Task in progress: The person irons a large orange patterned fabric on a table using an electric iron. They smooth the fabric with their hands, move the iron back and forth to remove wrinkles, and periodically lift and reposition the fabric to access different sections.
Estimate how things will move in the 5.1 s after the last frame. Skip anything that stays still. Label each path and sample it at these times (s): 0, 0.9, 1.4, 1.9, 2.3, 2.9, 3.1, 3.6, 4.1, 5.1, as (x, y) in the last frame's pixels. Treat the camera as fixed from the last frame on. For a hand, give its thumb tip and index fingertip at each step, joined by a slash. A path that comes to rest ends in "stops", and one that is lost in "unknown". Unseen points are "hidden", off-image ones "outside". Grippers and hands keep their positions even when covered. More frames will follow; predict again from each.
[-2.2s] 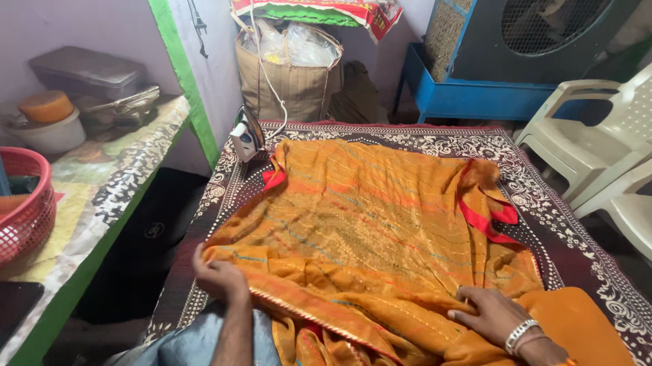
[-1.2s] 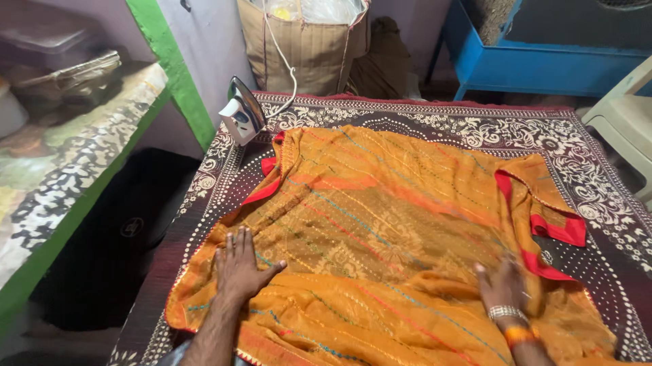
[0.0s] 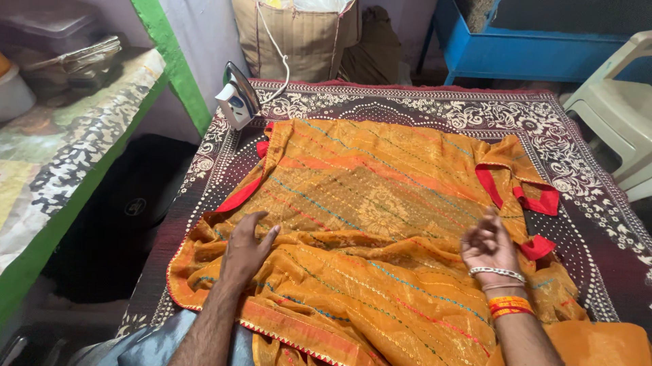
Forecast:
orange patterned fabric with red trim: (375, 242) (381, 263) (385, 261) (387, 234) (389, 231) (342, 212) (347, 212) (349, 206) (331, 206) (341, 217)
left hand: (277, 228)/(265, 213) (273, 308)/(266, 251) (302, 277)/(290, 240) (339, 260)/(322, 219) (334, 263)/(319, 221) (254, 208)/(238, 187) (253, 196)/(235, 179) (241, 197)/(220, 173) (291, 217)/(257, 187) (280, 237)/(233, 205)
right hand: (497, 219)/(495, 211) (411, 278)/(428, 276) (429, 248)/(447, 246) (524, 235)/(542, 234) (508, 216)/(522, 214) (375, 258)/(373, 233) (390, 269)/(379, 249) (397, 271)/(399, 267) (331, 229)/(338, 209) (309, 224)/(334, 194)

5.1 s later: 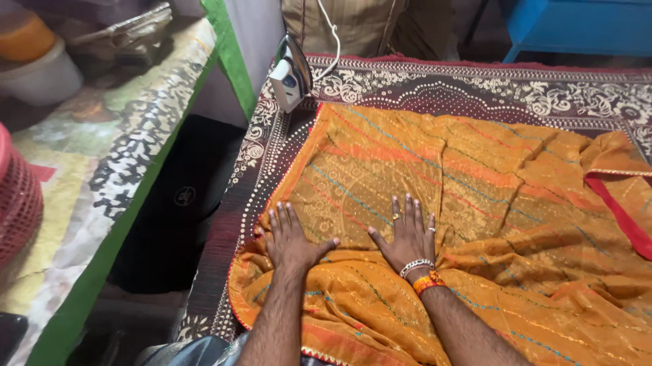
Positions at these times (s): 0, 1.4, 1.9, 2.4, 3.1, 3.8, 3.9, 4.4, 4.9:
orange patterned fabric with red trim: (443, 244) (427, 202) stops
white and blue electric iron: (290, 74) (288, 69) (292, 103) (350, 178) (318, 162) (296, 158) (295, 155) (290, 160) (280, 193)
left hand: (339, 243)/(286, 203) (289, 69)/(271, 74) (304, 84)/(286, 79) (365, 160)/(356, 158) (332, 139)/(321, 136) (315, 140)/(298, 136) (313, 137)/(298, 134) (307, 140)/(288, 139) (297, 169)/(277, 167)

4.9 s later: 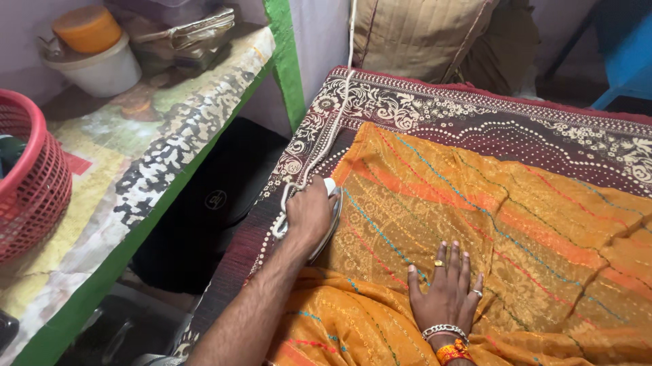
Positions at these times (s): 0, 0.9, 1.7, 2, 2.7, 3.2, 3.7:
white and blue electric iron: (317, 216) (332, 204) (336, 202) (333, 202) (340, 213) (366, 184) (349, 218)
left hand: (340, 195)/(319, 188) (329, 165)/(322, 176) (320, 181)/(340, 175) (314, 180)/(337, 176) (357, 192)/(340, 183) (384, 165)/(370, 158) (366, 197)/(350, 189)

